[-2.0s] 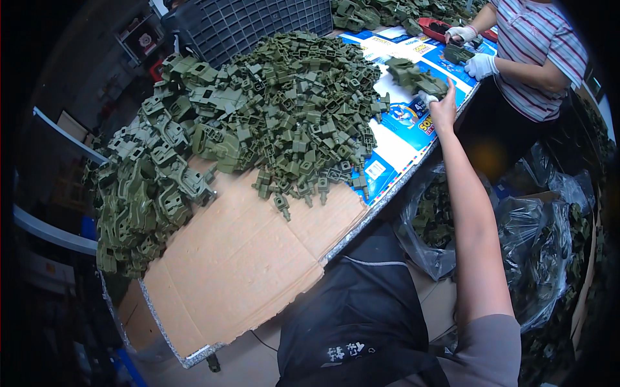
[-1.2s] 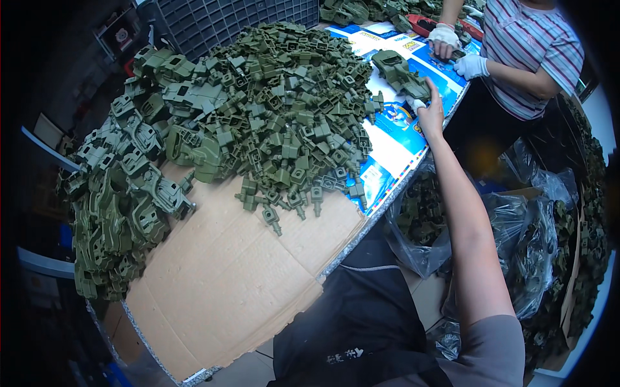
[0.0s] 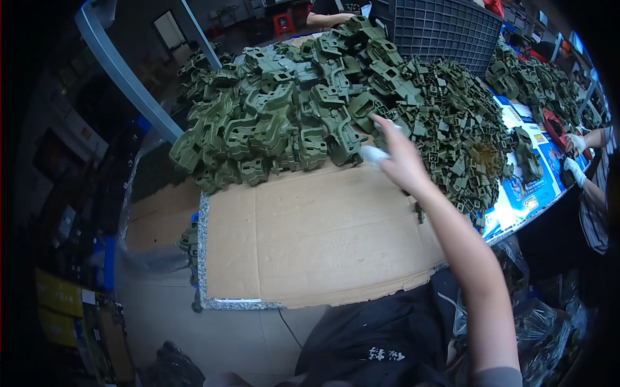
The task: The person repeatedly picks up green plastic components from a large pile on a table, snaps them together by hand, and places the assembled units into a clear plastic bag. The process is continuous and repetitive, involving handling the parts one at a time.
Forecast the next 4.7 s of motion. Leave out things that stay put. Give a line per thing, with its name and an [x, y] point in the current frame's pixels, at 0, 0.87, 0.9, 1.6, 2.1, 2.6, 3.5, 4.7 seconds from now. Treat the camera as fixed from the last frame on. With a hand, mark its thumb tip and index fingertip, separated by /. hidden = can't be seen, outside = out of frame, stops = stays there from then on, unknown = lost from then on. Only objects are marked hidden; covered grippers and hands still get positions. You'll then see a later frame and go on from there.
green toy vehicle half shell: [334, 131] [392, 249] [394, 257] [398, 301] [390, 305] [383, 312] [327, 309] [359, 345]
green toy vehicle half shell: [343, 128] [408, 245] [410, 253] [411, 297] [402, 302] [403, 314] [363, 259] [363, 259]
small green plastic axle peg: hidden [361, 144] [361, 144] [361, 144] [361, 144] [361, 144] [353, 148] [389, 332]
left hand: [259, 331]/[243, 319] [310, 331]/[303, 316] [309, 332]/[302, 317] [281, 364]/[276, 355] [269, 372]/[267, 365] [390, 354]/[368, 298] [327, 316]/[328, 265] [376, 349]/[383, 330]
right hand: [366, 148]/[375, 116] [411, 272]/[415, 237] [411, 281]/[416, 246] [413, 323]/[418, 293] [405, 328]/[409, 300] [394, 348]/[411, 318] [363, 152]/[360, 148] [395, 344]/[391, 336]

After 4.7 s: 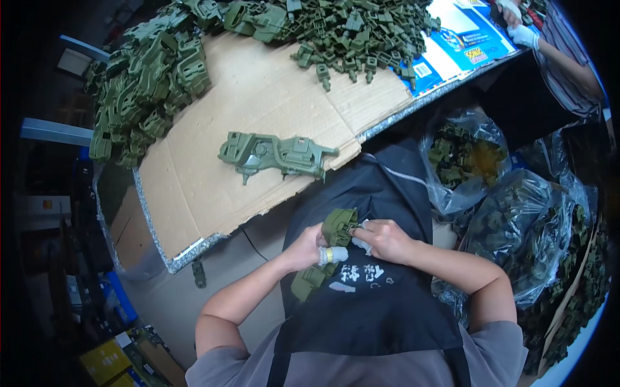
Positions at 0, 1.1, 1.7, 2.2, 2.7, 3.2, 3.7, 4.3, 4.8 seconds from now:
green toy vehicle half shell: [325, 253] [333, 237] [332, 238] [332, 242] [271, 243] [252, 188] [316, 215] [333, 254] [336, 250]
green toy vehicle half shell: [276, 156] [276, 156] [276, 156] [276, 156] [276, 156] [281, 199] [318, 202] [334, 244] [337, 241]
small green plastic axle peg: [353, 228] [358, 205] [349, 202] [351, 206] hidden hidden hidden hidden hidden
small green plastic axle peg: [408, 74] [419, 73] [344, 266] [342, 266] [305, 262] hidden hidden hidden hidden
left hand: [343, 252]/[346, 228] [331, 223]/[339, 208] [321, 220]/[336, 212] [328, 223]/[334, 210] [244, 233]/[270, 219] [268, 200]/[242, 179] [240, 274]/[165, 245] [332, 258]/[358, 225] [334, 251]/[358, 221]
right hand: [367, 241]/[356, 232] [419, 81]/[427, 74] [374, 274]/[355, 267] [361, 271]/[351, 269] [303, 175]/[280, 140] [305, 234]/[297, 189] [367, 237]/[357, 187] [375, 253]/[357, 229] [374, 252]/[358, 230]

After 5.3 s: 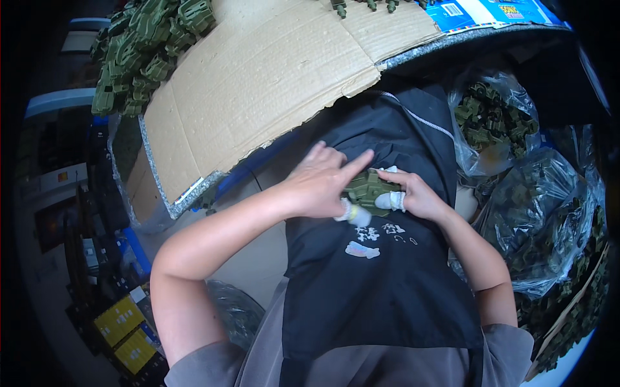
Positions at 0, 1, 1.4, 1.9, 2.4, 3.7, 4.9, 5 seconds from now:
green toy vehicle half shell: [356, 196] [340, 197] [326, 194] [349, 154] [381, 164] outside stops
green toy vehicle half shell: [359, 184] [340, 183] [336, 183] [377, 143] [378, 133] hidden hidden hidden
green toy vehicle half shell: hidden hidden hidden hidden hidden [141, 32] [266, 165] [288, 175]
green toy vehicle half shell: hidden hidden hidden hidden hidden [157, 20] [286, 50] [286, 50]
left hand: [340, 195]/[366, 163] [308, 210]/[303, 163] [320, 211]/[323, 168] [339, 177]/[314, 108] [326, 220]/[285, 110] [159, 30]/[145, 16] [247, 171]/[280, 139] [281, 183]/[299, 143]
right hand: [384, 200]/[373, 174] [391, 188]/[379, 153] [350, 200]/[311, 161] [376, 183]/[393, 98] [441, 189]/[459, 106] unknown

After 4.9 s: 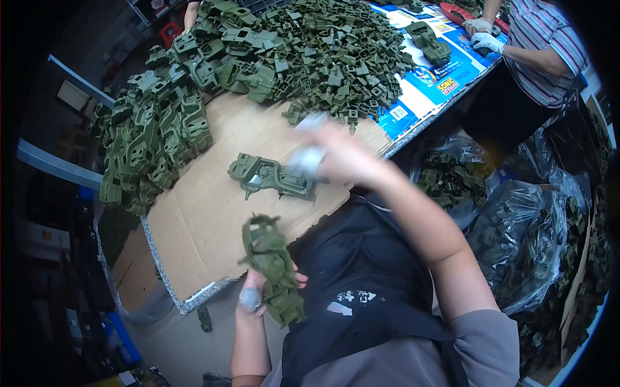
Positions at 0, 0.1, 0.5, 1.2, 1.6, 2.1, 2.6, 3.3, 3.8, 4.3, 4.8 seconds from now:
green toy vehicle half shell: [273, 271] [289, 277] [323, 281] [328, 285] [326, 272] [330, 277] [334, 282] [324, 282] [246, 246] [272, 278] [329, 300]
green toy vehicle half shell: [273, 177] [273, 177] [273, 177] [273, 177] [273, 177] [273, 177] [273, 177] [273, 177] [276, 252] [279, 264] [329, 290]
small green plastic axle peg: hidden hidden [401, 94] [350, 263] [351, 246] [342, 241] [342, 244] hidden hidden hidden hidden
small green plastic axle peg: hidden hidden hidden hidden hidden [386, 93] [351, 302] [351, 304] hidden hidden hidden
left hand: [261, 277]/[280, 250] [285, 284]/[293, 250] [324, 270]/[332, 254] [340, 283]/[342, 264] [335, 265]/[335, 245] [317, 263]/[333, 253] [318, 264]/[331, 255] [308, 268]/[318, 252] [264, 260]/[238, 242] [273, 279]/[265, 250] [323, 300]/[339, 265]
right hand: [304, 163]/[299, 128] [380, 89]/[382, 79] [420, 100]/[410, 87] [367, 270]/[353, 264] [378, 223]/[360, 218] [401, 99]/[385, 82] [374, 303]/[360, 302] [344, 261]/[323, 254] [302, 280]/[288, 244] [326, 297]/[309, 257] [363, 287]/[340, 271]

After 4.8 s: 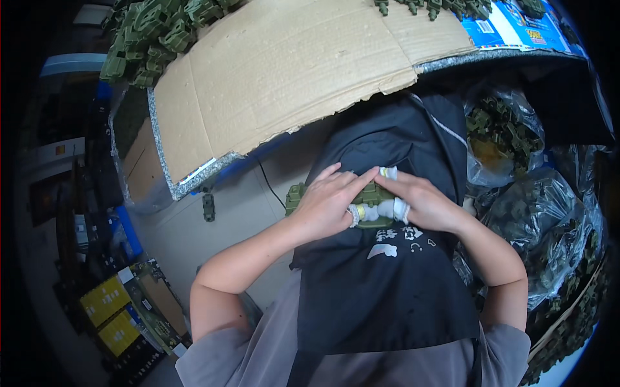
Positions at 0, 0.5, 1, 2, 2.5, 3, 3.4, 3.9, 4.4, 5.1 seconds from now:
green toy vehicle half shell: [351, 207] [348, 195] [336, 194] [503, 167] [504, 118] [558, 46] [534, 21] outside hidden hidden
green toy vehicle half shell: [354, 195] [349, 182] [346, 185] [508, 161] [494, 87] [566, 46] [542, 19] hidden hidden hidden
green toy vehicle half shell: hidden hidden hidden hidden hidden [106, 33] [125, 43] [103, 46] outside [282, 89]
green toy vehicle half shell: hidden hidden hidden hidden hidden [111, 24] [129, 35] [113, 42] outside [325, 91]
left hand: [344, 206]/[375, 167] [320, 216]/[313, 163] [334, 211]/[334, 172] [441, 176]/[474, 122] [386, 141]/[365, 32] outside [129, 53]/[112, 55] [109, 64]/[98, 69] [195, 43]/[236, 15] [325, 149]/[264, 99]
right hand: [395, 204]/[374, 175] [404, 197]/[388, 166] [359, 206]/[323, 159] [471, 180]/[493, 103] [505, 173]/[526, 96] [561, 70]/[576, 64] [548, 48]/[557, 40] unknown

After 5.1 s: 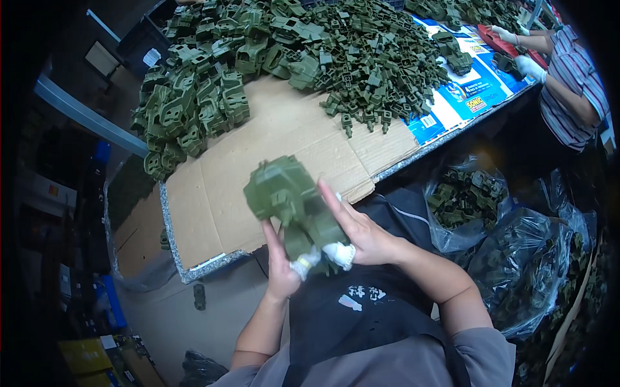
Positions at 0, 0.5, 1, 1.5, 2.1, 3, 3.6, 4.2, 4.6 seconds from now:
green toy vehicle half shell: [286, 215] [289, 259] [324, 264] [336, 276] [339, 253] [336, 271] [297, 266] [267, 223] [273, 240]
green toy vehicle half shell: [308, 206] [310, 162] [310, 162] [310, 162] [310, 162] [310, 162] [310, 162] [303, 237] [281, 230]
small green plastic axle peg: hidden hidden [382, 198] [360, 257] [359, 222] [353, 237] [321, 224] hidden hidden
small green plastic axle peg: hidden hidden hidden hidden [402, 113] [351, 292] [331, 285] hidden hidden
left hand: [311, 248]/[266, 212] [281, 262]/[299, 242] [332, 258]/[339, 242] [349, 279]/[352, 258] [338, 242]/[341, 229] [335, 256]/[338, 244] [289, 261]/[302, 238] [296, 241]/[264, 219] [282, 246]/[262, 226]
right hand: [325, 251]/[324, 178] [393, 102]/[394, 90] [394, 213]/[389, 199] [376, 268]/[361, 260] [409, 111]/[404, 99] [369, 297]/[363, 293] [334, 183]/[319, 149] [327, 268]/[320, 233] [329, 282]/[320, 243]

